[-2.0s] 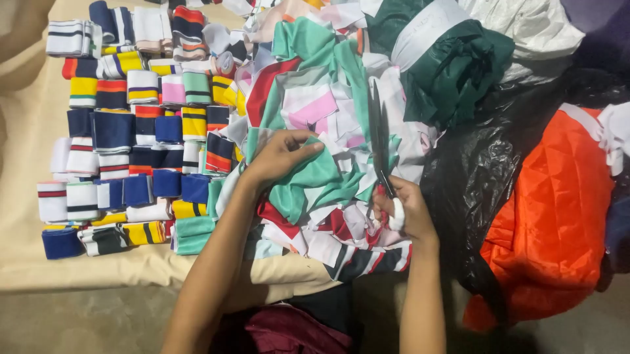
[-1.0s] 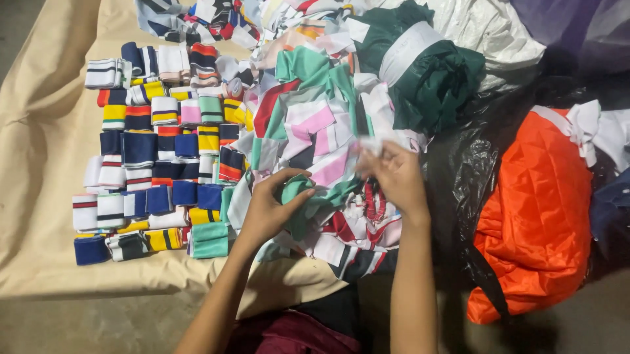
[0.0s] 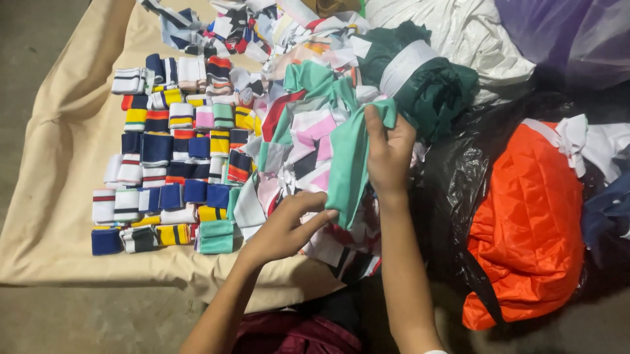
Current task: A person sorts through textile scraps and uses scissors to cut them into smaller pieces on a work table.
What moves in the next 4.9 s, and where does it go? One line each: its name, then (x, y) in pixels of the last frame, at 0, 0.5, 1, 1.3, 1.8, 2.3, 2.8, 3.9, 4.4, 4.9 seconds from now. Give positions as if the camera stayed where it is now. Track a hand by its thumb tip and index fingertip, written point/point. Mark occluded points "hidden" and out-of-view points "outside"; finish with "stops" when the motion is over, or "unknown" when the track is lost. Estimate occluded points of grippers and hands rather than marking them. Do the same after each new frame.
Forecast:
mint green fabric piece: (351, 157) (281, 134) (334, 187) (326, 179) (314, 184) (328, 177) (310, 132) (312, 147) (306, 146) (299, 143)
left hand: (331, 214)/(327, 221) (237, 136)/(253, 123) (314, 203)/(325, 204) (294, 184)/(306, 187) (301, 177)/(284, 154) (297, 180)/(291, 171) (291, 140)/(233, 107) (335, 167)/(308, 136) (333, 173)/(324, 156) (324, 166)/(331, 152)
right hand: (370, 99)/(369, 132) (327, 186)/(330, 204) (340, 153)/(333, 172) (348, 183)/(350, 174) (335, 187)/(325, 182) (355, 157)/(350, 152) (348, 143)/(345, 141) (350, 158)/(365, 133) (341, 146)/(350, 125) (337, 138)/(341, 127)

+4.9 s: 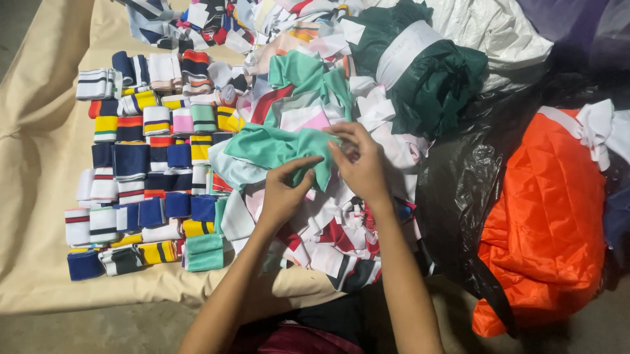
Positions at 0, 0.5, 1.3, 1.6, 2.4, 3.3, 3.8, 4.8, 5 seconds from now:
large black scissors with white-wrapped handle: (361, 159) (361, 159) (361, 159) (362, 163) (421, 148) (348, 156) (372, 171) (346, 175) (347, 179)
mint green fabric piece: (283, 150) (278, 144) (279, 142) (279, 142) (281, 132) (290, 148) (279, 135) (289, 137) (290, 139)
left hand: (314, 172)/(321, 157) (318, 165)/(309, 140) (317, 162)/(306, 137) (317, 165)/(306, 134) (310, 158)/(309, 127) (351, 197)/(351, 179) (299, 153)/(298, 122) (313, 152)/(311, 122) (313, 157)/(309, 124)
right hand: (326, 142)/(330, 129) (368, 213)/(381, 200) (348, 213)/(370, 208) (354, 204)/(367, 194) (386, 200)/(398, 200) (333, 204)/(347, 191) (364, 219)/(362, 206) (372, 226)/(360, 224) (371, 229)/(358, 226)

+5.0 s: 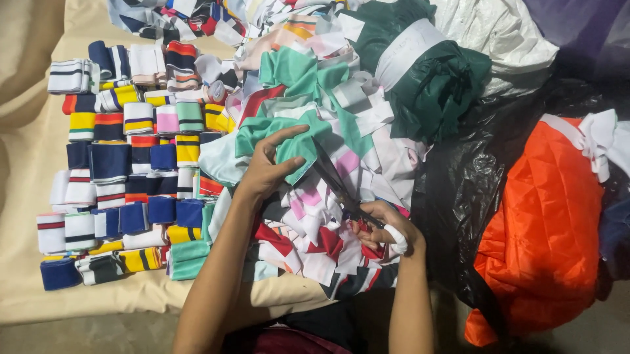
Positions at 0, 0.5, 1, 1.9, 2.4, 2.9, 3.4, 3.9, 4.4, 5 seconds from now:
large black scissors with white-wrapped handle: (346, 197) (344, 197) (345, 199) (346, 199) (346, 199) (346, 195) (338, 184) stops
left hand: (307, 161)/(304, 125) (305, 156)/(304, 127) (309, 153)/(301, 132) (311, 161)/(300, 147) (300, 148)/(292, 120) (305, 152)/(300, 129) (300, 149)/(295, 117) (302, 154)/(295, 123) (313, 160)/(301, 123) (311, 153)/(282, 109)
right hand: (367, 239)/(353, 234) (365, 241)/(355, 235) (363, 240)/(355, 236) (368, 239)/(359, 236) (369, 239)/(358, 236) (371, 238)/(353, 235) (369, 228)/(353, 221) stops

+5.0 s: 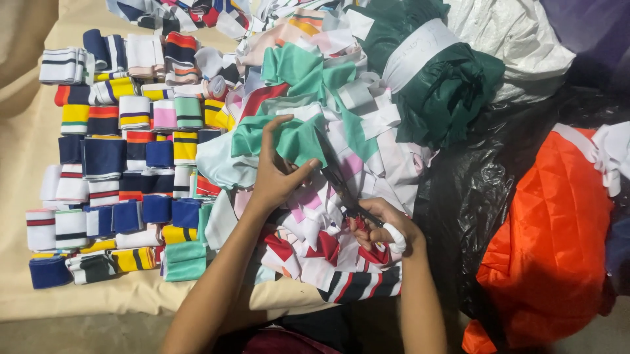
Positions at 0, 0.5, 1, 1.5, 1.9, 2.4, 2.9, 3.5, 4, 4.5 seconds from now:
left hand: (315, 160)/(286, 113) (319, 160)/(299, 124) (326, 164)/(324, 157) (323, 163)/(322, 155) (321, 162)/(320, 154) (324, 162)/(322, 157) (324, 164)/(323, 160) stops
right hand: (370, 240)/(352, 231) (370, 238)/(353, 231) (366, 236)/(354, 230) (365, 239)/(352, 230) (359, 239)/(350, 233) (361, 239)/(350, 232) (358, 239)/(351, 232) (359, 236)/(348, 232) (356, 237)/(348, 230) (348, 233)/(348, 230)

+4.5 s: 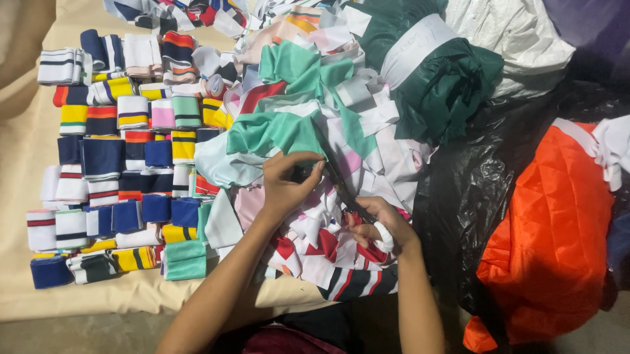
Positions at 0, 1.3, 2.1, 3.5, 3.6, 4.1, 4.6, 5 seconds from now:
left hand: (324, 161)/(323, 159) (321, 161)/(297, 127) (324, 160)/(296, 121) (317, 159)/(303, 129) stops

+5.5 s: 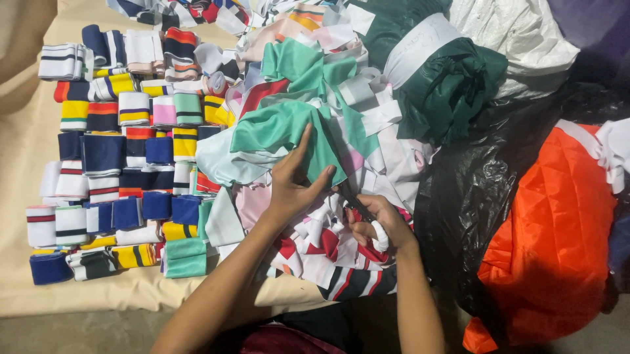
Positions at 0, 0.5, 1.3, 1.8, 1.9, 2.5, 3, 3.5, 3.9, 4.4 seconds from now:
mint green fabric piece: (290, 134) (292, 133) (277, 127) (283, 131) (284, 131) (283, 133) (285, 134) (288, 135) (288, 136) (289, 142)
left hand: (327, 168)/(305, 129) (330, 171)/(310, 130) (305, 143)/(287, 121) (319, 152)/(294, 119) (323, 156)/(298, 120) (324, 159)/(296, 117) (325, 162)/(293, 115) (328, 167)/(296, 114) (329, 167)/(294, 114) (321, 155)/(294, 117)

